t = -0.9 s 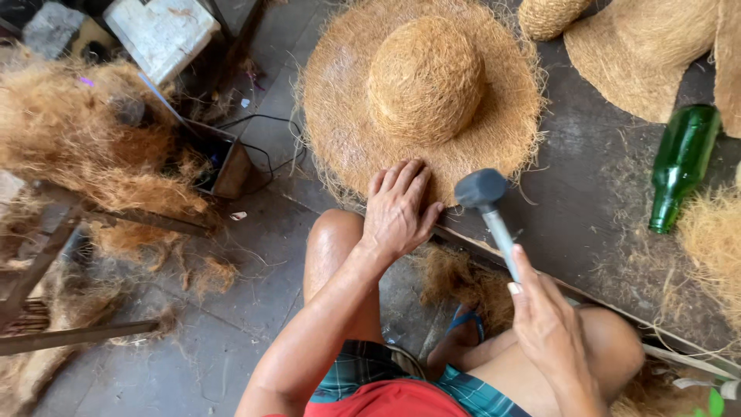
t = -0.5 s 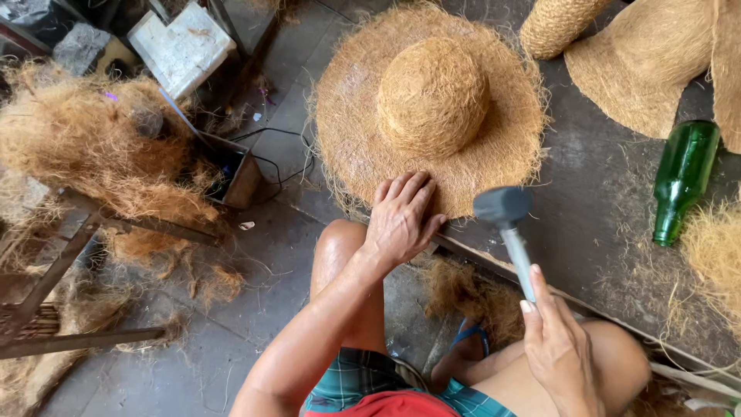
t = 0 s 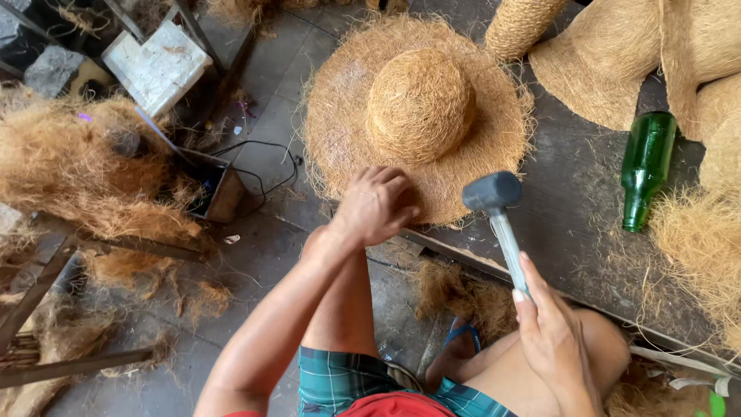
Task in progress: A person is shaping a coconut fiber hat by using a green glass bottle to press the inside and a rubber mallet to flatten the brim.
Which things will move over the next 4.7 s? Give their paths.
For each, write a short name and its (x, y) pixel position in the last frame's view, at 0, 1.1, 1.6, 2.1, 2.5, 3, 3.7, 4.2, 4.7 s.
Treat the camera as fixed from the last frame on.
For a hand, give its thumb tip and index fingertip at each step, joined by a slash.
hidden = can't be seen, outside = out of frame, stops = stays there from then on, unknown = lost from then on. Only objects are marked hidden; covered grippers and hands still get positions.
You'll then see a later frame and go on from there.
wide-brimmed coconut fiber hat: (418, 116) (417, 113) (416, 115) (418, 116) (424, 115) (424, 117) (435, 118) stops
rubber mallet with gray handle: (505, 237) (465, 199) (480, 204) (485, 248) (540, 243) (493, 215) (495, 215) (499, 214) (535, 218)
left hand: (419, 212)/(409, 185) (430, 210)/(420, 176) (431, 205)/(418, 182) (432, 206)/(419, 181) (429, 211)/(429, 185) (453, 229)/(453, 226) (424, 195)/(424, 188) (478, 239)/(476, 248) (455, 237)/(453, 194)
right hand: (520, 299)/(524, 254) (484, 257)/(479, 216) (500, 264)/(499, 221) (510, 310)/(508, 265) (524, 299)/(546, 257) (504, 269)/(507, 224) (499, 270)/(510, 225) (513, 266)/(521, 226) (533, 268)/(551, 227)

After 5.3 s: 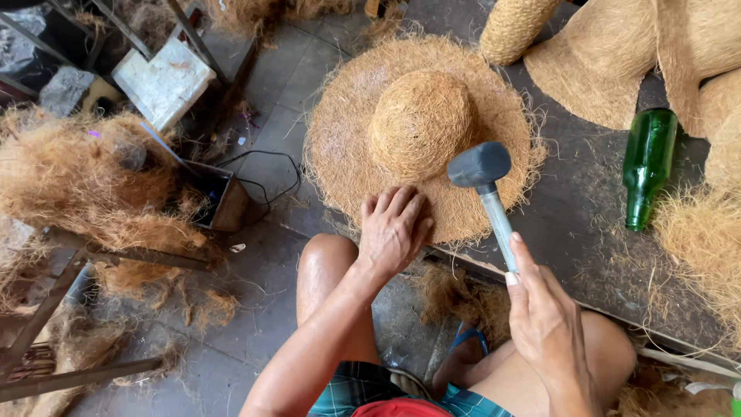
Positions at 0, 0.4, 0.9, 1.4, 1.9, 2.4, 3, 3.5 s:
wide-brimmed coconut fiber hat: (421, 134) (419, 136) (420, 135) (397, 127) (393, 125) (390, 124) (393, 127) (406, 122)
rubber mallet with gray handle: (497, 215) (479, 235) (492, 268) (506, 213) (466, 200) (469, 234) (469, 256) (510, 246)
left hand: (431, 218)/(424, 195) (428, 219)/(423, 199) (430, 219)/(424, 196) (411, 210)/(405, 187) (423, 215)/(411, 187) (409, 212)/(406, 188) (417, 212)/(407, 189) (389, 215)/(399, 185)
right hand: (513, 282)/(518, 239) (500, 294)/(498, 253) (514, 325)/(512, 283) (524, 282)/(526, 235) (486, 259)/(486, 220) (489, 292)/(487, 255) (495, 313)/(492, 271) (521, 310)/(529, 266)

